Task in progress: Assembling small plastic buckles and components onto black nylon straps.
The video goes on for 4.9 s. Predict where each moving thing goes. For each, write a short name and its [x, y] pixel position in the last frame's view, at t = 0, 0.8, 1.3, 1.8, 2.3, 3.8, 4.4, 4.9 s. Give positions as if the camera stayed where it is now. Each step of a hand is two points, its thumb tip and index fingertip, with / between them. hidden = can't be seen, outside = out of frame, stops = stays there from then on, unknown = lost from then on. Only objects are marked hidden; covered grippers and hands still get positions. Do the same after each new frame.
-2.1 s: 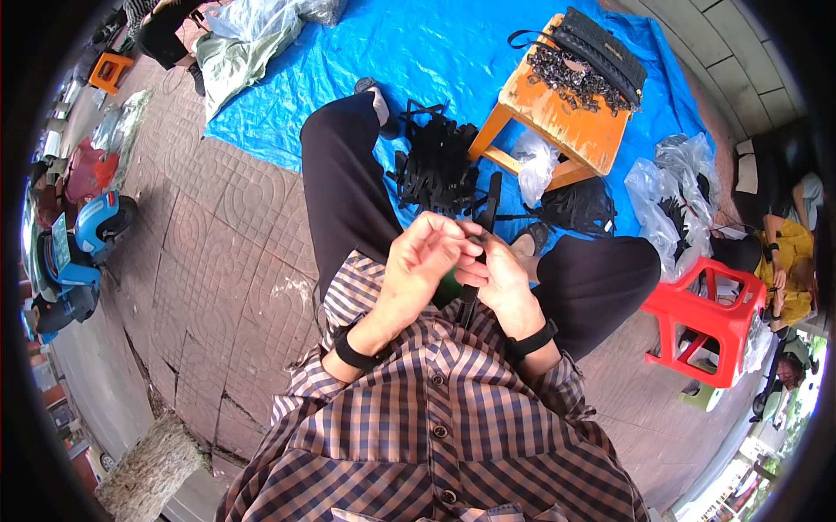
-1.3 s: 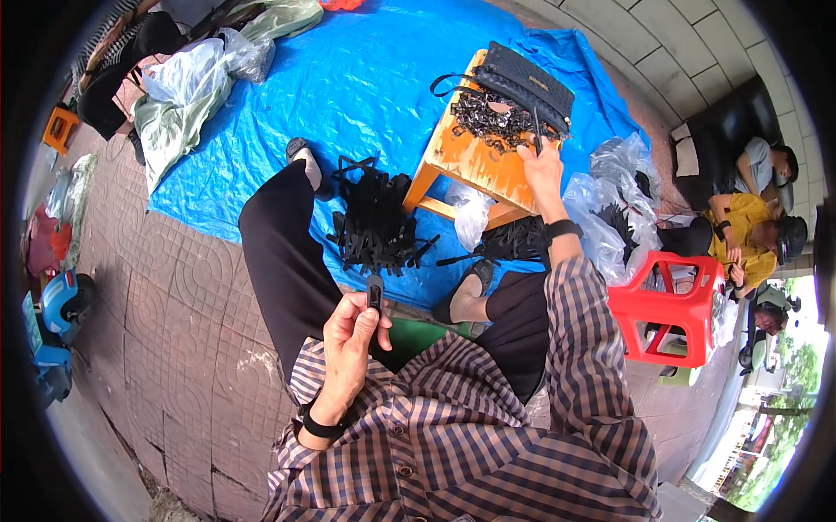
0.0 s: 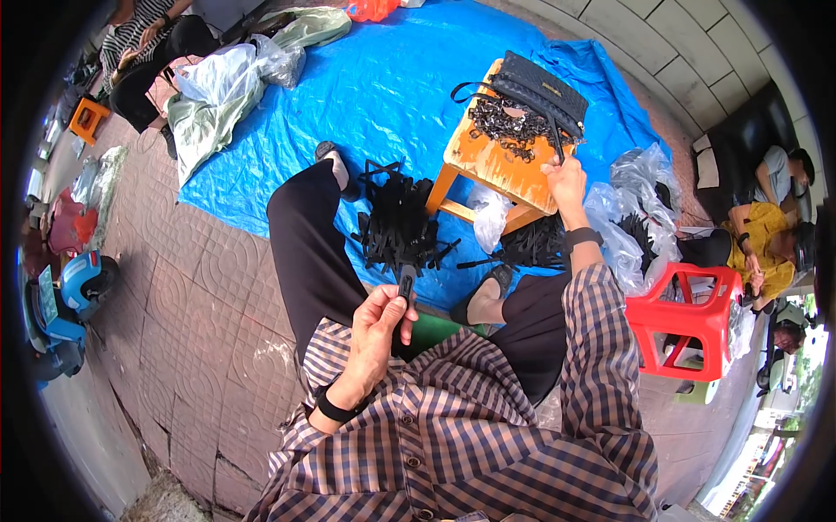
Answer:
short black nylon strap: [406, 286] [412, 299] [396, 289] [327, 268] [284, 296] [291, 292] [391, 318] [398, 311]
bunch of black nylon straps: [558, 146] [465, 275] [472, 275] [475, 252] [442, 289] [409, 288] [437, 283] [473, 298]
small dark buckle: hidden hidden [425, 300] hidden hidden hidden [415, 319] [422, 317]
left hand: [402, 297]/[410, 298] [431, 314]/[426, 301] [415, 301]/[415, 308] [339, 280]/[347, 282] [300, 291]/[300, 305] [306, 293]/[306, 294] [411, 322]/[402, 316] [418, 321]/[418, 321]
right hand: [546, 166]/[556, 164] [452, 288]/[449, 291] [445, 291]/[439, 301] [455, 254]/[458, 263] [429, 294]/[436, 300] [394, 256]/[394, 262] [415, 309]/[414, 306] [433, 317]/[436, 312]

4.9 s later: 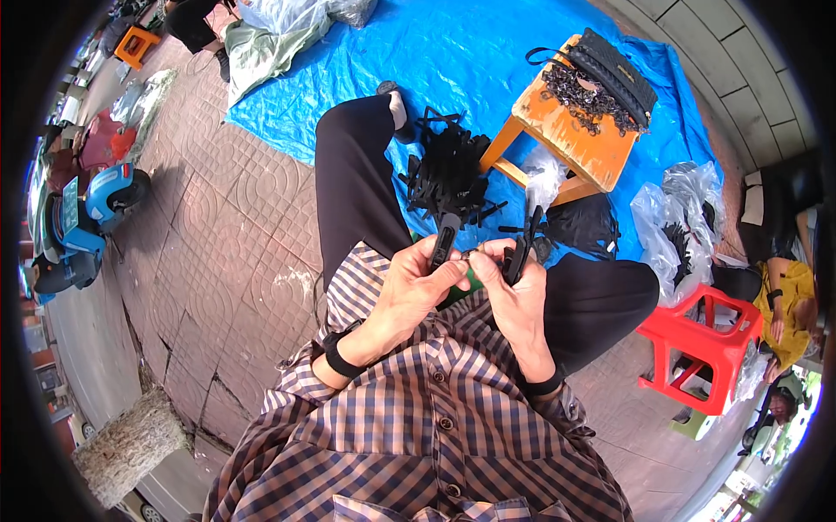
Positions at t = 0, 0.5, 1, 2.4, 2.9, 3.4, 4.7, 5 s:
short black nylon strap: [443, 244] [464, 257] [462, 263] [443, 274] [450, 271] [446, 272] [442, 288] [443, 287]
bunch of black nylon straps: [522, 248] [534, 231] [505, 238] [510, 242] [528, 254] [524, 246] [514, 234] [508, 233]
small dark buckle: [466, 256] [483, 245] hidden [458, 265] [467, 264] [465, 263] [454, 261] [452, 267]
left hand: [462, 259]/[461, 259] [454, 267]/[462, 249] [453, 266]/[461, 252] [464, 272]/[455, 260] [463, 274]/[451, 264] [458, 274]/[447, 266] [443, 266]/[451, 263] [447, 275]/[443, 266]
right hand: [478, 258]/[481, 255] [499, 236]/[491, 249] [474, 254]/[472, 263] [469, 247]/[478, 278] [485, 245]/[486, 273] [483, 241]/[482, 267] [464, 243]/[474, 268] [462, 243]/[471, 269]

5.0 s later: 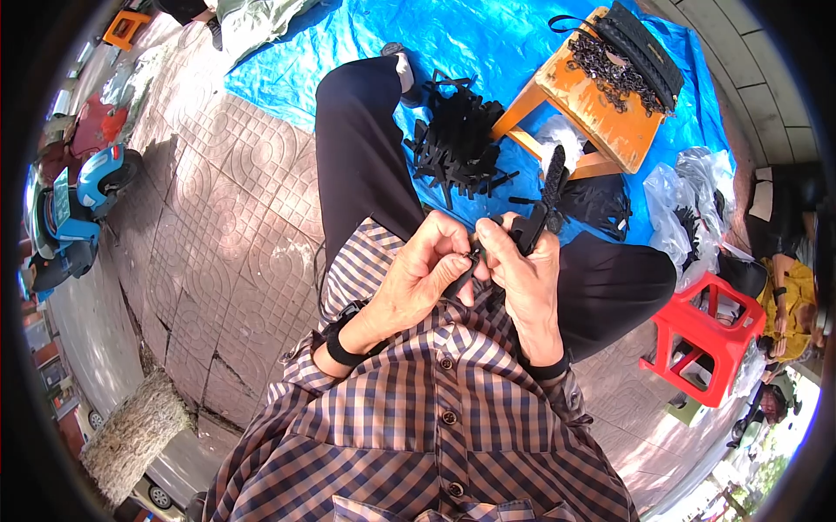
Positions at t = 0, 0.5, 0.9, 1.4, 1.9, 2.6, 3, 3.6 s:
short black nylon strap: [464, 274] [465, 264] [455, 268] [458, 253] [469, 254] [469, 258] [467, 253] [494, 231]
bunch of black nylon straps: [539, 217] [540, 215] [534, 219] [540, 220] [543, 221] [548, 238] [550, 253] [553, 211]
left hand: [470, 260]/[465, 249] [459, 266]/[460, 256] [453, 260]/[451, 253] [449, 255]/[450, 247] [451, 272]/[458, 265] [452, 256]/[452, 252] [459, 245]/[450, 237] [470, 249]/[474, 249]
right hand: [487, 224]/[496, 255] [486, 221]/[496, 254] [478, 223]/[487, 251] [476, 225]/[477, 225] [485, 231]/[481, 228] [477, 235]/[484, 230] [478, 244]/[486, 233] [532, 224]/[498, 259]

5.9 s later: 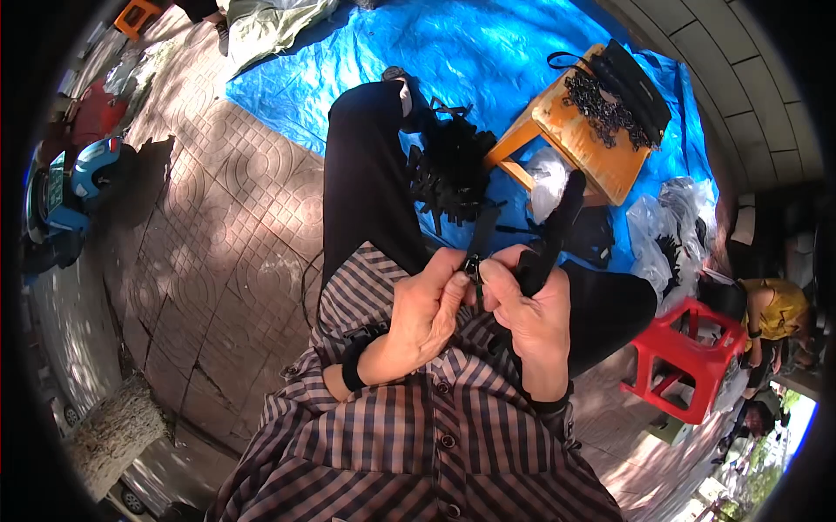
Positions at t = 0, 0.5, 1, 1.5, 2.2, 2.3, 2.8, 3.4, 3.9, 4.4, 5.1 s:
short black nylon strap: [481, 241] [475, 240] [486, 245] [482, 291] [489, 275] [490, 272] [494, 261] [504, 274] hidden hidden hidden
bunch of black nylon straps: [546, 251] [551, 276] [547, 251] [544, 266] [550, 253] [548, 267] [555, 242] [547, 243] [508, 236] [507, 256] [485, 267]
small dark buckle: [473, 266] [469, 263] [479, 267] hidden hidden hidden [484, 274] [498, 280] hidden hidden hidden
left hand: [464, 272]/[471, 265] [464, 273]/[469, 269] [470, 274]/[478, 263] [497, 298]/[485, 279] [501, 302]/[491, 303] [496, 302]/[487, 303] [482, 277]/[496, 279] [489, 285]/[495, 296] [492, 233]/[526, 206] [497, 253]/[498, 237] [476, 224]/[466, 213]
right hand: [485, 267]/[485, 278] [505, 276]/[499, 279] [485, 277]/[485, 282] [502, 278]/[502, 285] [504, 270]/[500, 270] [509, 275]/[507, 276] [534, 242]/[518, 256] [516, 245]/[516, 252] [498, 248]/[491, 263] [496, 273]/[487, 289] [482, 278]/[478, 290]

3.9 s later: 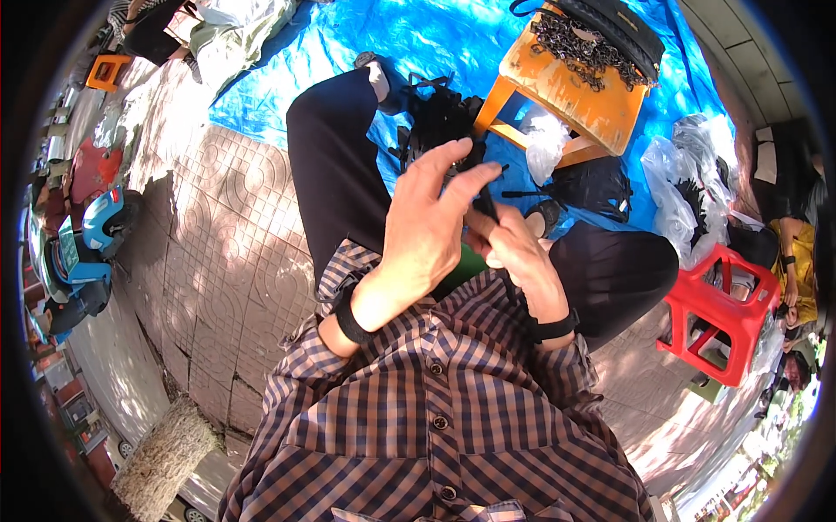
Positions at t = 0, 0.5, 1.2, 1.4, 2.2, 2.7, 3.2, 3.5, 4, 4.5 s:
bunch of black nylon straps: [482, 198] [476, 222] [456, 238] [564, 186] [622, 94] [610, 93] [616, 93] [632, 108] [543, 208] [522, 220]
short black nylon strap: hidden hidden [426, 199] [380, 172] [454, 210] [450, 209] [450, 208] [454, 208] [468, 235] [464, 242]
small dark buckle: hidden hidden hidden hidden hidden hidden hidden hidden [485, 213] [474, 226]
left hand: [454, 200]/[481, 163] [460, 222]/[459, 205] [421, 197]/[407, 188] [377, 183]/[375, 172] [448, 224]/[446, 209] [439, 215]/[445, 210] [441, 224]/[447, 210] [445, 225]/[449, 195] [451, 248]/[460, 224] [450, 253]/[456, 225]
right hand: [472, 213]/[471, 231] [465, 244]/[463, 262] [452, 252]/[455, 264] [544, 170]/[542, 185] [599, 96]/[613, 94] [594, 94]/[602, 92] [599, 93]/[606, 93] [600, 104]/[602, 104] [500, 211]/[495, 198] [488, 225]/[475, 216]

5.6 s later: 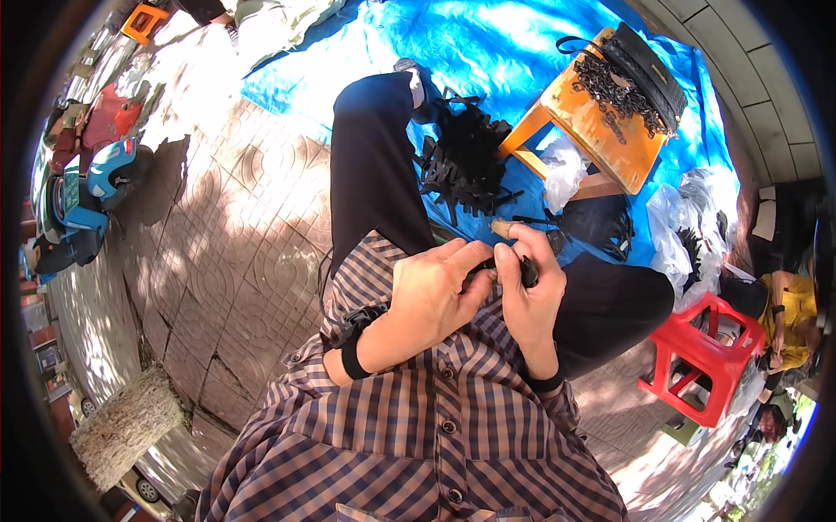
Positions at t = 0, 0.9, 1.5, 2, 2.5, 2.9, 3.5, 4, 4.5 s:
bunch of black nylon straps: [529, 271] [558, 269] [559, 264] [537, 265] [544, 254] [545, 253] [547, 249] [554, 259] hidden
short black nylon strap: [486, 266] [477, 275] [478, 273] [482, 302] [470, 291] [487, 273] [486, 270] [488, 277] [440, 285]
left hand: [490, 275]/[486, 259] [495, 280]/[483, 263] [485, 279]/[478, 263] [471, 266]/[488, 270] [478, 265]/[483, 256] [479, 274]/[477, 269] [472, 283]/[474, 278] [473, 289]/[475, 285] [449, 265]/[448, 264]
right hand: [503, 247]/[508, 232] [513, 249]/[531, 217] [518, 250]/[534, 215] [500, 257]/[497, 246] [497, 244]/[498, 241] [500, 242]/[495, 242] [502, 243]/[494, 243] [499, 256]/[500, 252] [462, 277]/[466, 254]

